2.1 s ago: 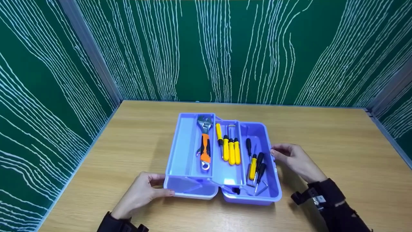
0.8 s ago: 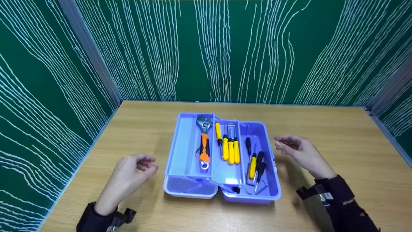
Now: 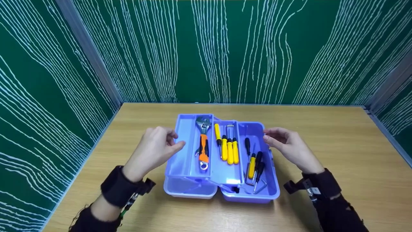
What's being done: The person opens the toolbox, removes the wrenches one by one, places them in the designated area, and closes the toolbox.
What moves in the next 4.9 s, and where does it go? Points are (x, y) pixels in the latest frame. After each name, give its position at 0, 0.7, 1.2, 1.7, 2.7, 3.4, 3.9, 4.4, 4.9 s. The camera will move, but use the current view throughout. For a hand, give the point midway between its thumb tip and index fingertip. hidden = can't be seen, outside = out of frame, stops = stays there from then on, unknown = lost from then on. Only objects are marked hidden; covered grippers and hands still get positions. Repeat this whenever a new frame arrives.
adjustable wrench with orange and black handle: (203, 143) (203, 143) (203, 143) (204, 144) (202, 143) (197, 138) (194, 130) (199, 126) (210, 128)
left hand: (190, 142) (206, 131) (214, 126) (217, 124) (216, 127) (212, 123) (205, 114) (208, 110) (219, 114)
right hand: (271, 133) (259, 135) (251, 139) stops

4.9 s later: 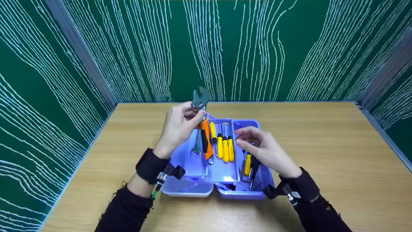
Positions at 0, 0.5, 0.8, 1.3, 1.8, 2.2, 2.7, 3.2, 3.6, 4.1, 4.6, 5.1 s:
adjustable wrench with orange and black handle: (205, 126) (216, 131) (221, 135) (224, 139) (226, 140) (226, 139) (231, 134) (244, 130) (257, 129) (271, 131) (283, 136) (289, 142)
left hand: (213, 112) (223, 118) (227, 120) (229, 123) (231, 125) (230, 123) (226, 122) (216, 119) (210, 118) (207, 118) stops
right hand: (243, 138) (240, 141) (237, 144) (234, 150) (235, 153) (235, 151) (240, 145) (253, 140) (265, 137) (280, 139) (291, 141) (297, 147)

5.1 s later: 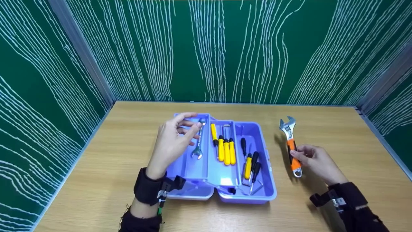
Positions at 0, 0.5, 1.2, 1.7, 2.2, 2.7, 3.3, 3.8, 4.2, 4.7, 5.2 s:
adjustable wrench with orange and black handle: (292, 146) (295, 153) (296, 155) (297, 156) stops
left hand: (209, 119) (208, 119) (209, 120) (209, 120) (209, 121) (209, 123) (209, 123) (211, 126) (213, 127) (214, 130) (210, 130)
right hand: (298, 151) (302, 157) (305, 160) (306, 161) (308, 161) (307, 161) (304, 139) (290, 130) (276, 131) (264, 139) (257, 143)

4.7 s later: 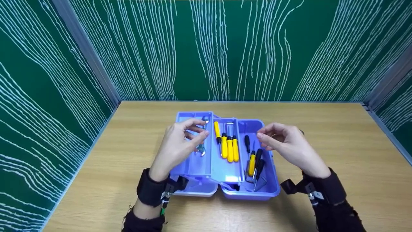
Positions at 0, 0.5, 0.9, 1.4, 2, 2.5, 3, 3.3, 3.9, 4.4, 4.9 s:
left hand: (216, 128) (212, 128) (212, 121) (215, 115) (216, 114) (217, 114) (216, 112) (215, 112) (215, 116) (214, 117) (216, 120)
right hand: (266, 136) (259, 140) stops

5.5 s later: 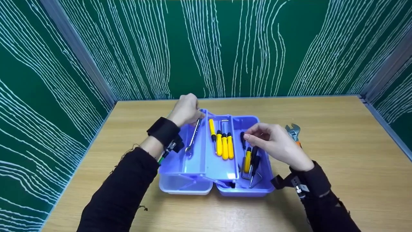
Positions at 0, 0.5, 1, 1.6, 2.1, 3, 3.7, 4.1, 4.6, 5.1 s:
silver double open-ended wrench: (194, 134) (202, 128) (208, 126) (219, 136) (227, 140) (232, 144) (244, 135) (258, 129) (277, 130) (296, 134)
left hand: (209, 114) (217, 105) (217, 101) (225, 110) (231, 116) (232, 120) (230, 117) (225, 119) (220, 119) (214, 120)
right hand: (253, 136) (253, 135) (251, 135) (243, 139) (239, 145) (240, 148) (252, 139) (266, 133) (286, 132) (303, 133)

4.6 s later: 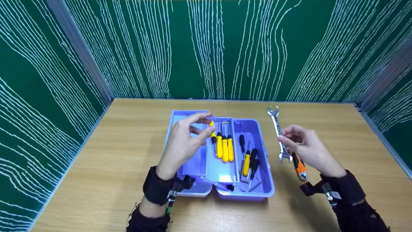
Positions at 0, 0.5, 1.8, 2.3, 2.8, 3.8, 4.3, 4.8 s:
silver double open-ended wrench: (279, 134) (296, 139) (312, 154) stops
left hand: (223, 121) (217, 122) (213, 120) (212, 120) (207, 121) (172, 129) (167, 146) (172, 161)
right hand: (286, 137) (302, 138) (319, 154) (321, 156) (322, 155) (281, 144) (273, 145) (271, 147)

